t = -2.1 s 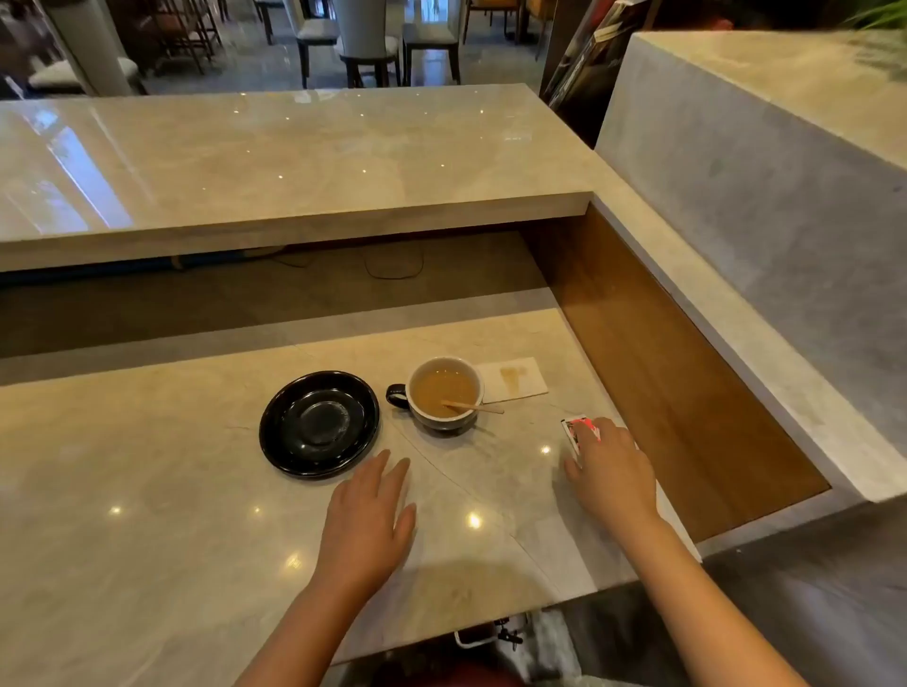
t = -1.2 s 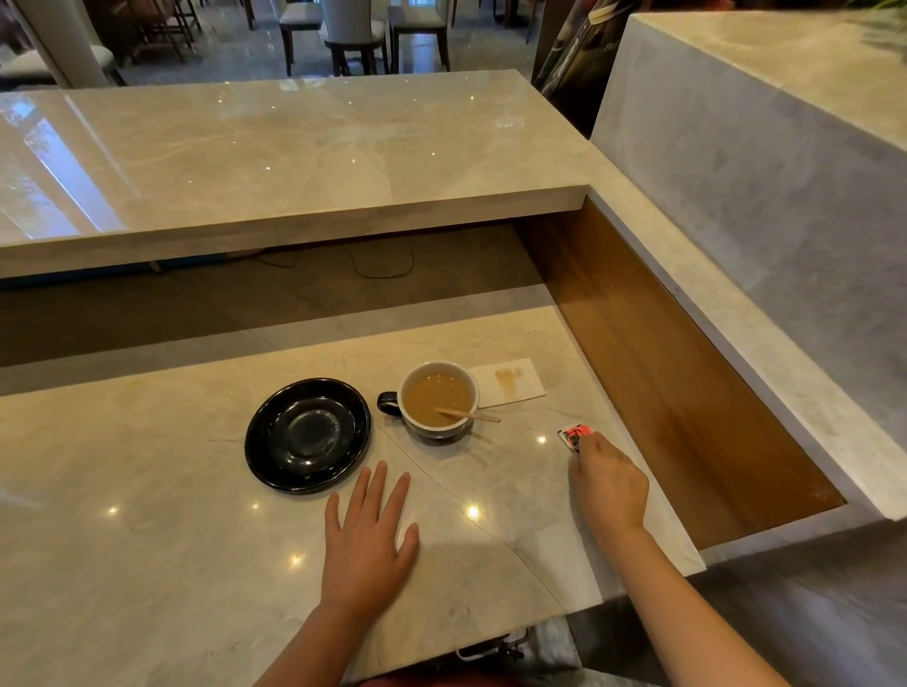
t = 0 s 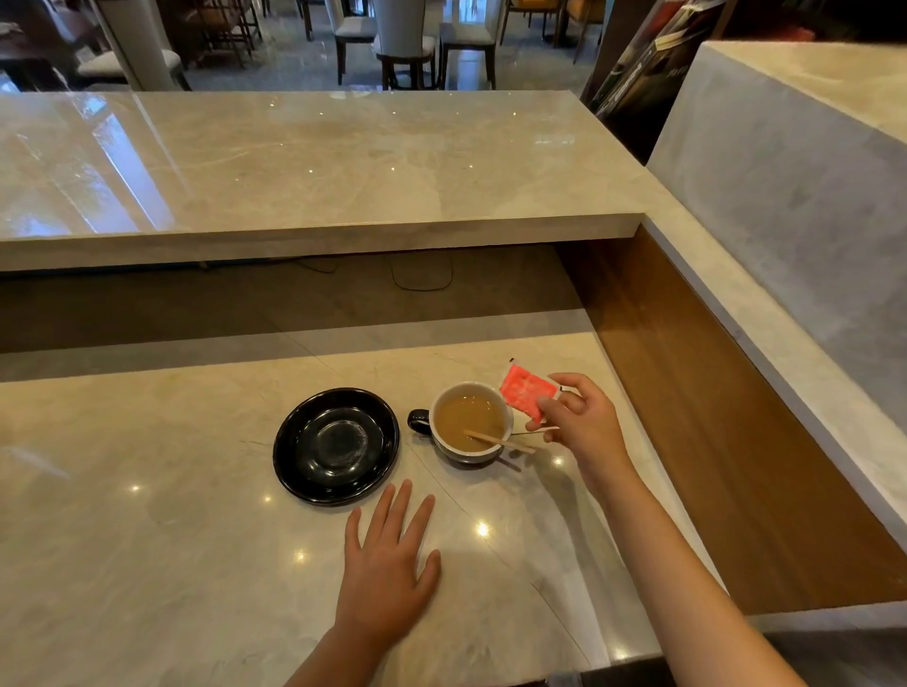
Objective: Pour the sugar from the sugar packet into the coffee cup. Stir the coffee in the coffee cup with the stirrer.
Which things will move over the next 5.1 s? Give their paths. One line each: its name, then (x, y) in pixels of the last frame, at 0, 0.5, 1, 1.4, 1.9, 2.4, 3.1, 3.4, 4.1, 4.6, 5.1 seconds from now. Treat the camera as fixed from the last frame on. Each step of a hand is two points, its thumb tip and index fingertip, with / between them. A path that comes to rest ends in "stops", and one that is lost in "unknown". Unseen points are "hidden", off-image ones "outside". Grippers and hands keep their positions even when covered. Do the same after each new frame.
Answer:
red sugar packet: (527, 391) (505, 388) (527, 376) (567, 368) (623, 442) (633, 478) stops
wooden stirrer: (499, 441) (499, 441) (499, 441) (499, 441) (499, 441) (499, 441) (499, 441) (499, 441) (481, 415) (517, 427) (492, 412)
right hand: (537, 396)/(544, 379) (505, 392)/(514, 370) (539, 385)/(542, 381) (558, 388)/(544, 375) (623, 465)/(627, 472) (623, 499)/(631, 498) (617, 502)/(618, 486) (557, 460)/(558, 468) (490, 416)/(483, 403) (530, 423)/(520, 419) (508, 419)/(496, 407)

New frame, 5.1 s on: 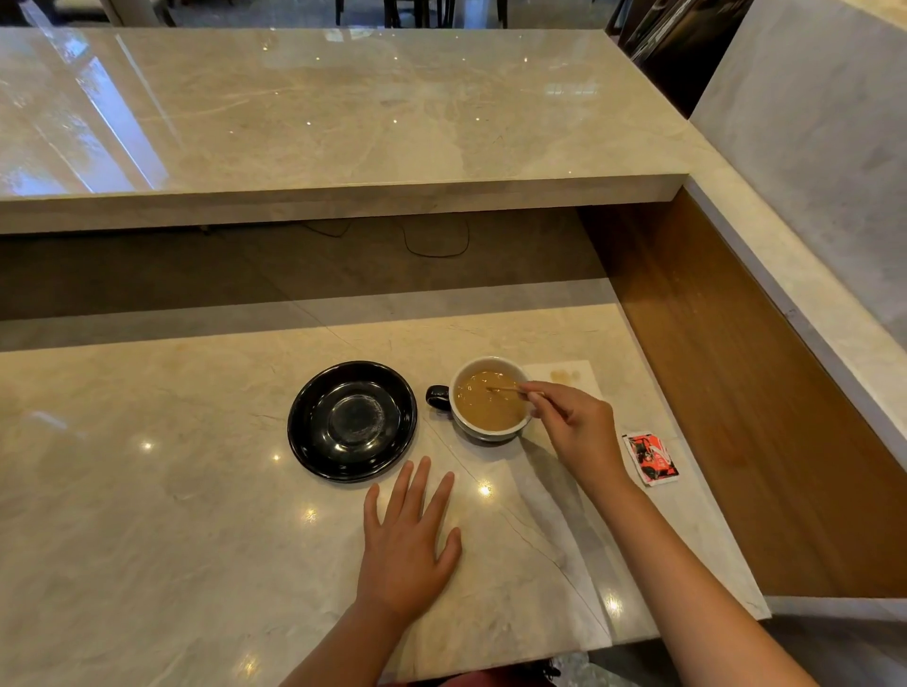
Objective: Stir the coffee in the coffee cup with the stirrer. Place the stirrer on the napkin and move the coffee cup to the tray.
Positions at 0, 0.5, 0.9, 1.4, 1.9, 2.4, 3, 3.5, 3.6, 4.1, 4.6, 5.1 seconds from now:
wooden stirrer: (514, 390) (525, 422) (509, 388) (527, 421) (511, 389) (521, 426) (529, 391) (511, 418) (520, 419) (548, 420) (613, 406) (567, 401)
right hand: (534, 398)/(521, 386) (541, 410)/(527, 407) (531, 393)/(518, 382) (545, 414)/(531, 411) (533, 396)/(519, 385) (537, 419)/(523, 414) (542, 397)/(530, 390) (536, 414)/(520, 411) (549, 413)/(531, 413) (601, 416)/(583, 414) (670, 417)/(655, 404) (588, 449)/(579, 421)

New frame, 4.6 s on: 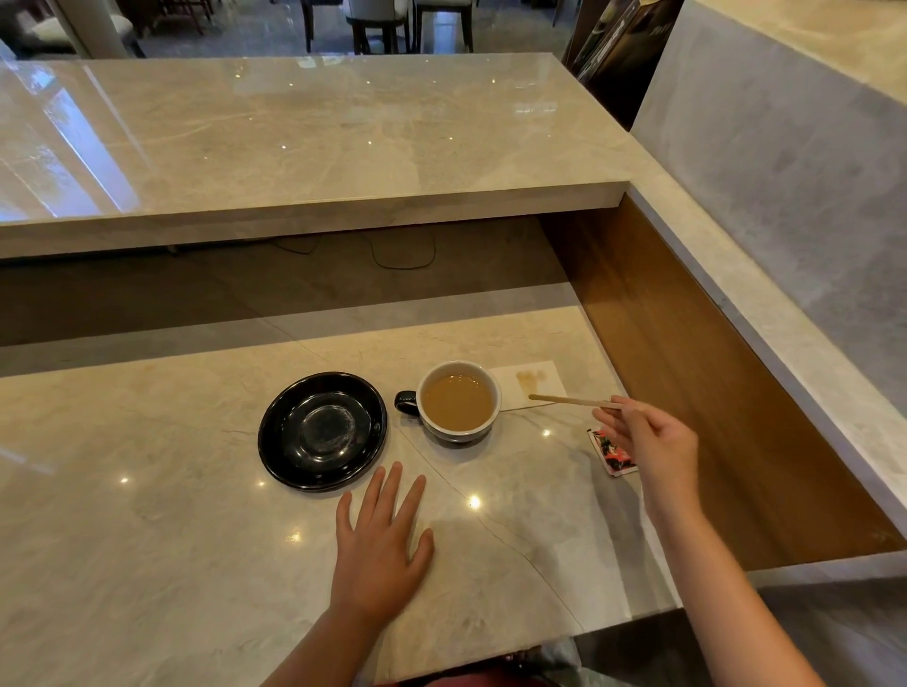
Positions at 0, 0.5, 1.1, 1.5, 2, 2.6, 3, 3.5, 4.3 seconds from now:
wooden stirrer: (574, 401) (532, 400) (525, 407) stops
black and white coffee cup: (458, 401) (458, 401) (458, 401) (458, 401) (455, 401) (453, 402) (396, 392) (319, 407) (310, 414)
right hand: (624, 407)/(610, 396) (554, 445)/(543, 418) (540, 473)/(537, 448) (514, 436)/(512, 407) (444, 446)/(435, 358) (439, 448)/(432, 371) (380, 440)/(373, 352) (312, 456)/(296, 371) (307, 460)/(286, 375)

